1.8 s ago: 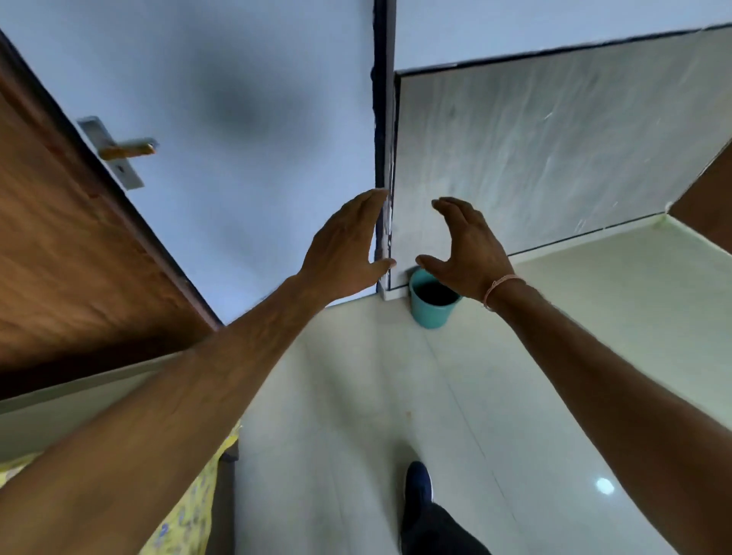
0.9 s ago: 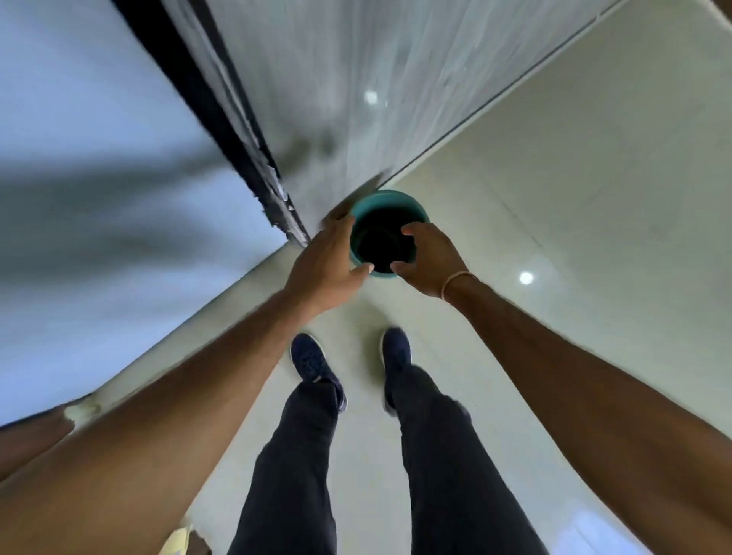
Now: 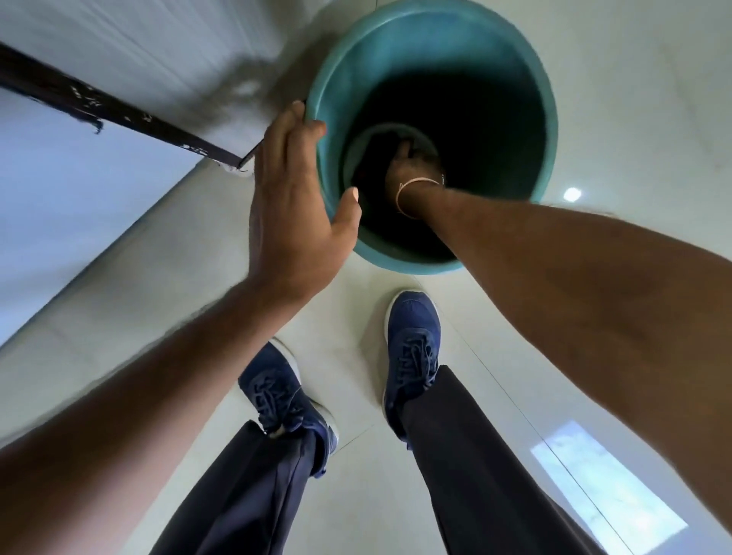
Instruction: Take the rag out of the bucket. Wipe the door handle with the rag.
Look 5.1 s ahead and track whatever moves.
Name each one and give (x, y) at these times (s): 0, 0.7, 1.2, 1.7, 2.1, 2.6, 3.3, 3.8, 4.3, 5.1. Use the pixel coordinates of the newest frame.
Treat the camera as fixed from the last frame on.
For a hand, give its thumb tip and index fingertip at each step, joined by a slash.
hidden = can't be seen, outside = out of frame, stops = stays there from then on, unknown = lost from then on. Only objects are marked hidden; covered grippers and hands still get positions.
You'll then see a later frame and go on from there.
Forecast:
brown cloth rag: (375, 169) (472, 15) hidden hidden hidden hidden hidden hidden hidden hidden
left hand: (348, 193)/(318, 133) (345, 95)/(283, 11) unknown
right hand: (384, 170)/(415, 137) (470, 92)/(480, 61) unknown

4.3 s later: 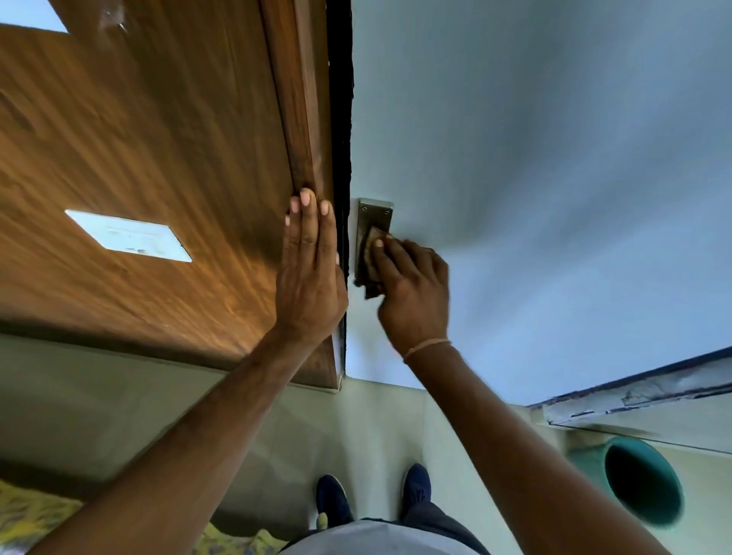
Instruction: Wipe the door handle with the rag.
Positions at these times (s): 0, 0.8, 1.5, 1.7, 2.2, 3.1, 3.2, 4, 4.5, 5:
brown cloth rag: (372, 263) (370, 265) (384, 264) (369, 261) (400, 268) (398, 272) (390, 270) (407, 253) (398, 248) (402, 249)
right hand: (396, 281)/(389, 245) (396, 280)/(390, 242) (405, 281)/(400, 249) (392, 277)/(383, 246) (430, 290)/(418, 251) (381, 303)/(409, 258) (379, 289)/(401, 255) (408, 269)/(389, 255) (395, 270)/(370, 256) (399, 277)/(372, 262)

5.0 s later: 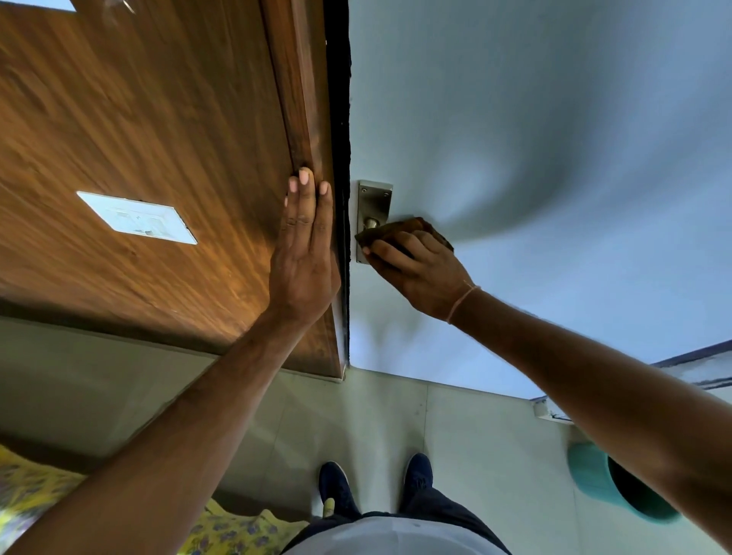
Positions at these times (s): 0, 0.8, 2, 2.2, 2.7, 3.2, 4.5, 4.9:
brown cloth rag: (400, 232) (392, 227) (403, 240) (415, 239) (410, 267) (388, 263) (410, 242) (415, 245)
left hand: (312, 227)/(311, 185) (314, 225)/(312, 186) (317, 229)/(315, 185) (318, 230)/(315, 185) (320, 227)/(314, 187) (327, 227)/(314, 186) (327, 225)/(317, 184) (335, 229)/(315, 183)
right hand: (397, 259)/(371, 244) (382, 256)/(361, 247) (393, 254)/(382, 246) (411, 259)/(393, 246) (412, 269)/(425, 260) (393, 270)/(391, 251) (412, 258)/(398, 244) (399, 284)/(409, 239)

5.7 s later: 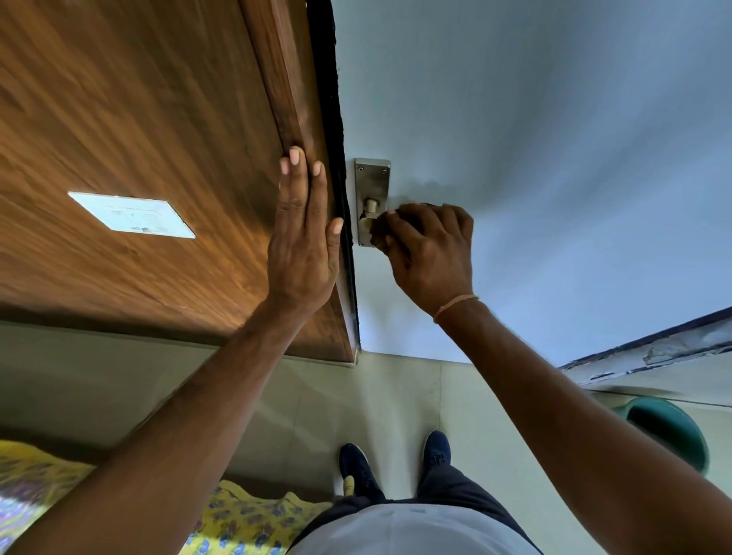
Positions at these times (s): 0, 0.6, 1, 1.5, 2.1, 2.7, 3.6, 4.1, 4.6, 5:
brown cloth rag: (395, 223) (387, 214) (385, 216) (419, 238) (427, 236) (409, 236) (408, 227) (406, 225) (387, 235) (358, 242)
right hand: (398, 233)/(400, 213) (368, 228)/(364, 214) (367, 225)/(360, 214) (440, 212)/(434, 217) (462, 233)/(421, 218) (397, 259)/(395, 234) (417, 235)/(414, 215) (417, 238)/(419, 213) (391, 250)/(395, 221) (359, 248)/(344, 239)

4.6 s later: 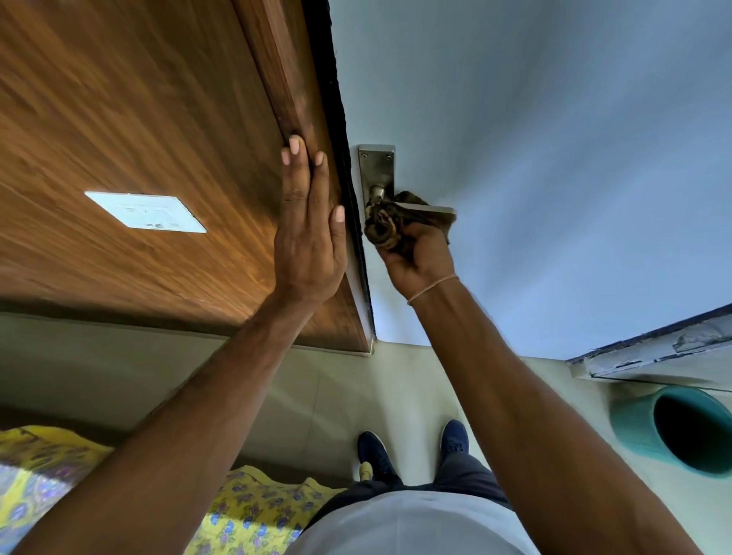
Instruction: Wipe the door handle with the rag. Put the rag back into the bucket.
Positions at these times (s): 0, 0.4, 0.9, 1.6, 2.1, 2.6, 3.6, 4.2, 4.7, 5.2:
brown cloth rag: (395, 223) (366, 231) (381, 230) (355, 216) (374, 223) (450, 238) (449, 228) (379, 228) (464, 246) (590, 333)
left hand: (330, 203)/(311, 156) (331, 203)/(311, 156) (329, 203)/(311, 156) (318, 203)/(310, 158) (315, 206)/(311, 157) (315, 205)/(312, 157) (318, 204)/(315, 157) (317, 204)/(313, 156) (348, 218)/(344, 168) (543, 288)/(544, 307)
right hand: (398, 238)/(402, 208) (366, 237)/(351, 229) (382, 242)/(364, 223) (368, 216)/(369, 206) (394, 215)/(377, 196) (447, 253)/(440, 225) (437, 232)/(444, 217) (403, 233)/(385, 213) (461, 247)/(468, 233) (639, 311)/(590, 300)

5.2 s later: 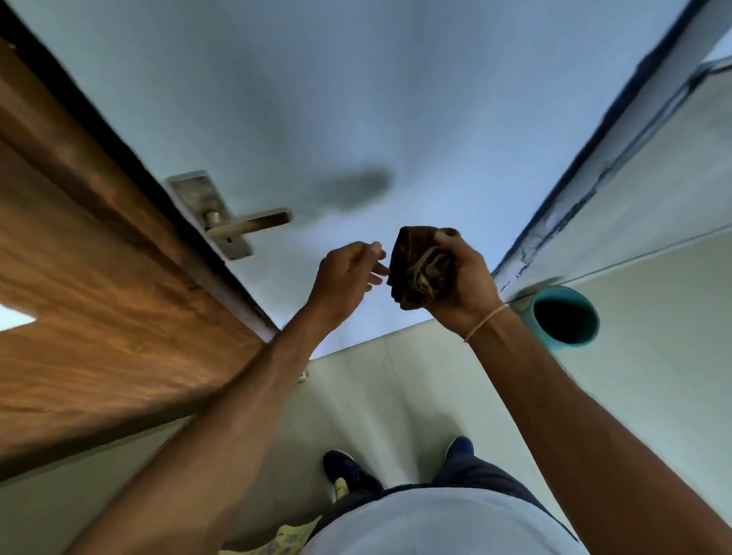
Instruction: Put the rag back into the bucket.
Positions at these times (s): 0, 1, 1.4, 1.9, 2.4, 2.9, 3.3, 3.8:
brown cloth rag: (421, 268) (730, 279) outside (710, 259) (652, 284) (585, 307) (545, 322) (550, 320)
left hand: (372, 246)/(383, 261) (723, 248)/(726, 260) outside (696, 253)/(699, 247) (634, 267)/(619, 269) (574, 301)/(564, 296) (550, 321)/(545, 304) (554, 319)/(548, 304)
right hand: (439, 236)/(414, 243) outside outside (729, 251)/(716, 259) (672, 287)/(652, 285) (594, 305)/(596, 303) (552, 317)/(553, 316) (561, 320)/(561, 318)

